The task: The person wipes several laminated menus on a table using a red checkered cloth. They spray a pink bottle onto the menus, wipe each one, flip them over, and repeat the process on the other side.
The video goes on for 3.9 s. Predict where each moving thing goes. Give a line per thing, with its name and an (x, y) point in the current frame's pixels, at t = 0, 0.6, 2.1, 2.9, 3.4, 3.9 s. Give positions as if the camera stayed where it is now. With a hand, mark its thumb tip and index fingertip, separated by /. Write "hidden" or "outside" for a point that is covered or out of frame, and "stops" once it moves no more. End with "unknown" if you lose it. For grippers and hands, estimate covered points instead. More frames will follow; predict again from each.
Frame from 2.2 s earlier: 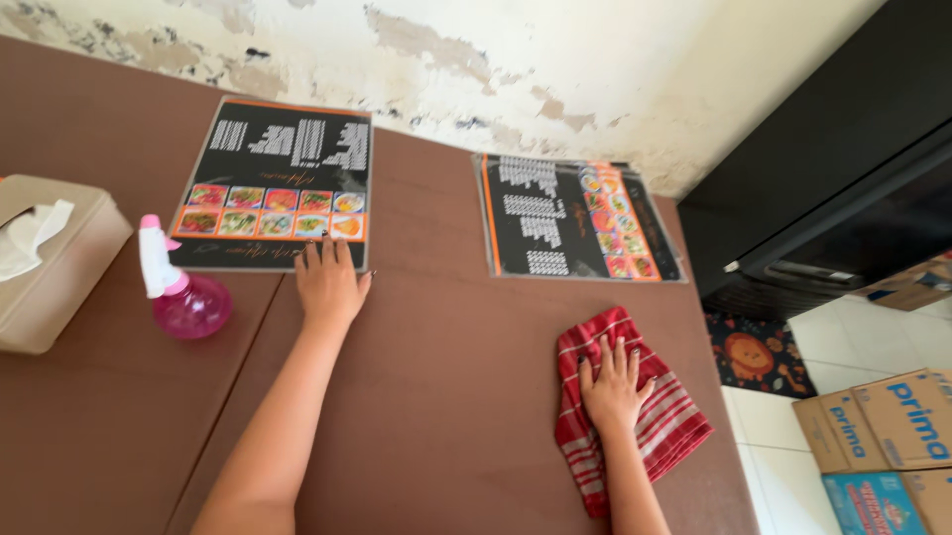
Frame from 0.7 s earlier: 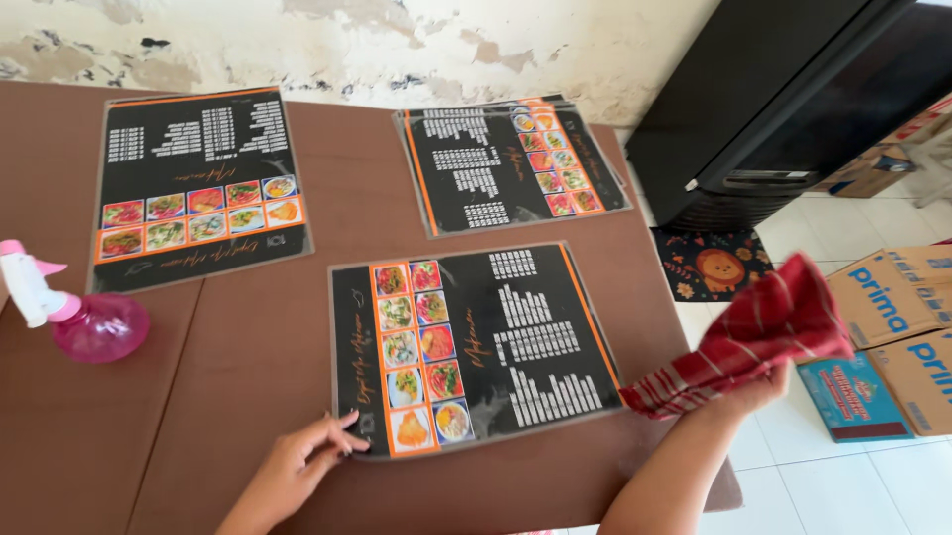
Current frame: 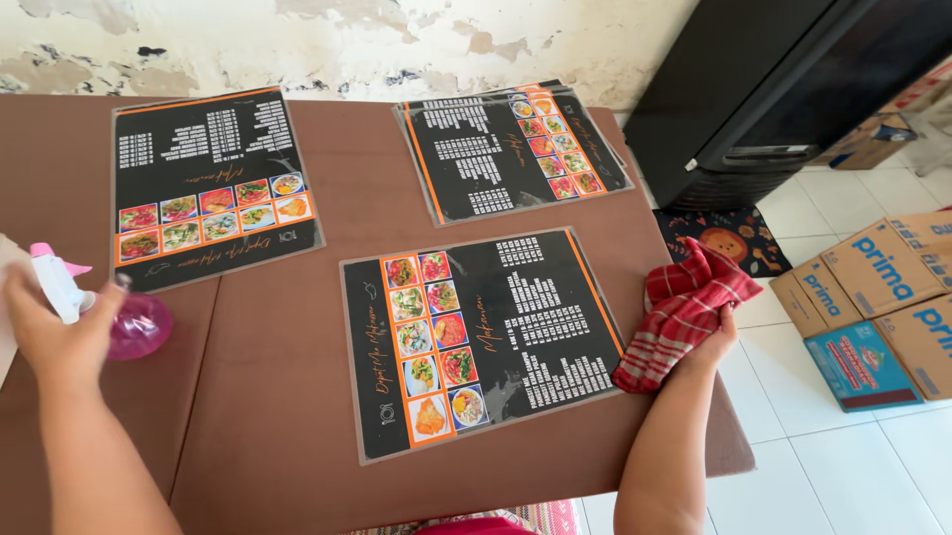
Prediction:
red checkered cloth: (684, 315) (683, 320) (496, 337) (498, 311) (594, 337) (398, 336)
pink spray bottle: (107, 312) (325, 348) (246, 308) stops
left hand: (121, 296)/(41, 284) (362, 333)/(378, 315) (362, 460)/(345, 364) (363, 459)/(340, 361) stops
right hand: (728, 308)/(711, 280) (723, 310)/(704, 277) (444, 303)/(447, 266) (464, 282)/(473, 245) (567, 304)/(574, 273) (353, 334)/(342, 291)

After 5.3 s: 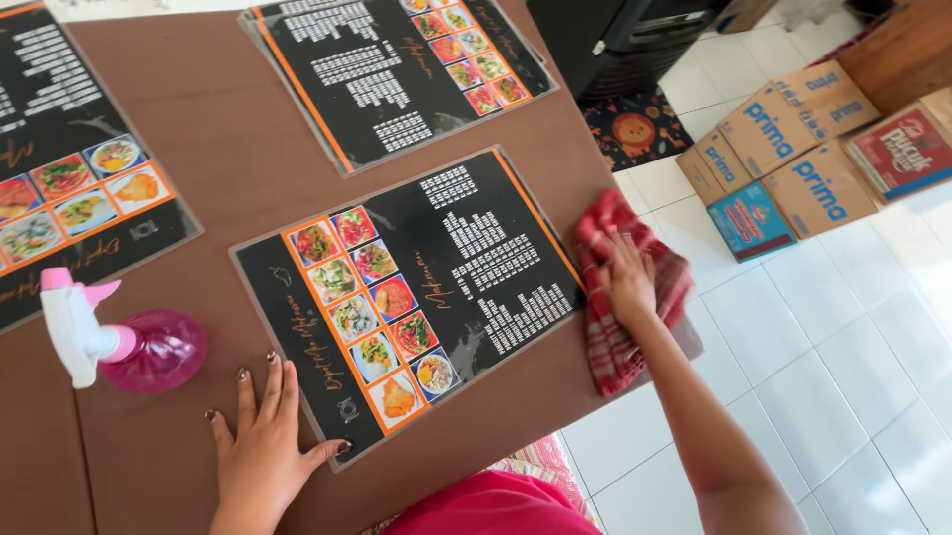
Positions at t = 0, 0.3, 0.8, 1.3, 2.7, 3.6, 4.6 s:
red checkered cloth: (628, 288) (493, 336) (564, 218) (525, 312) (362, 280) (476, 359) (377, 350)
left hand: (341, 448)/(285, 360) (343, 452)/(287, 362) (339, 454)/(287, 361) (342, 449)/(288, 354) (340, 449)/(286, 360) (333, 444)/(282, 353) (328, 457)/(242, 389)
right hand: (594, 271)/(594, 233) (451, 337)/(446, 290) (519, 198)/(530, 168) (494, 310)/(481, 271) (338, 284)/(319, 243) (459, 372)/(437, 330) (330, 370)/(294, 329)

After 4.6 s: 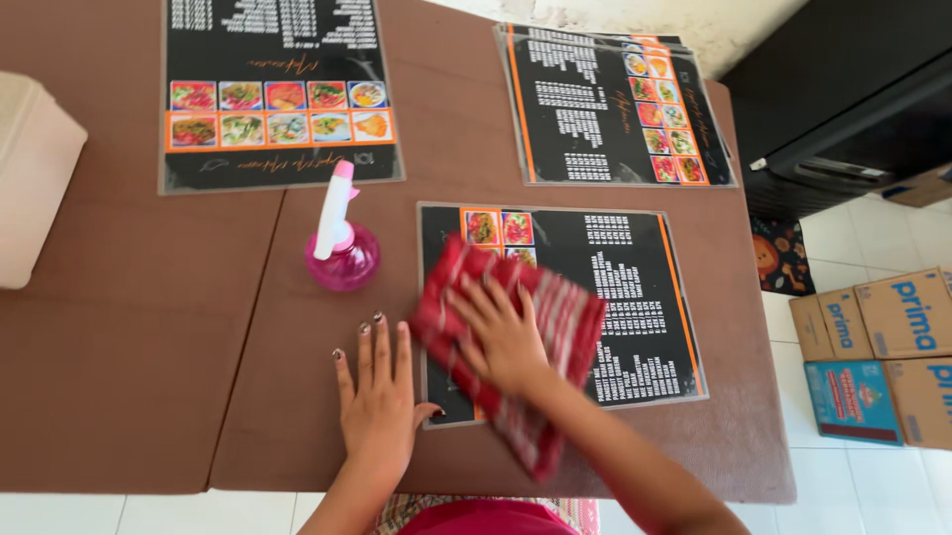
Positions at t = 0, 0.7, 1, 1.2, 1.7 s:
black laminated menu: (556, 311) (556, 311) (528, 301) stops
red checkered cloth: (509, 342) (551, 393) (561, 313) (515, 315) (500, 378)
left hand: (433, 413)/(401, 321) (429, 410)/(391, 322) (432, 422)/(400, 323) (430, 409)/(391, 321) (425, 295)/(389, 240)
right hand: (462, 340)/(452, 292) (530, 397)/(505, 355) (516, 302)/(511, 260) (464, 309)/(460, 266) (457, 397)/(432, 356)

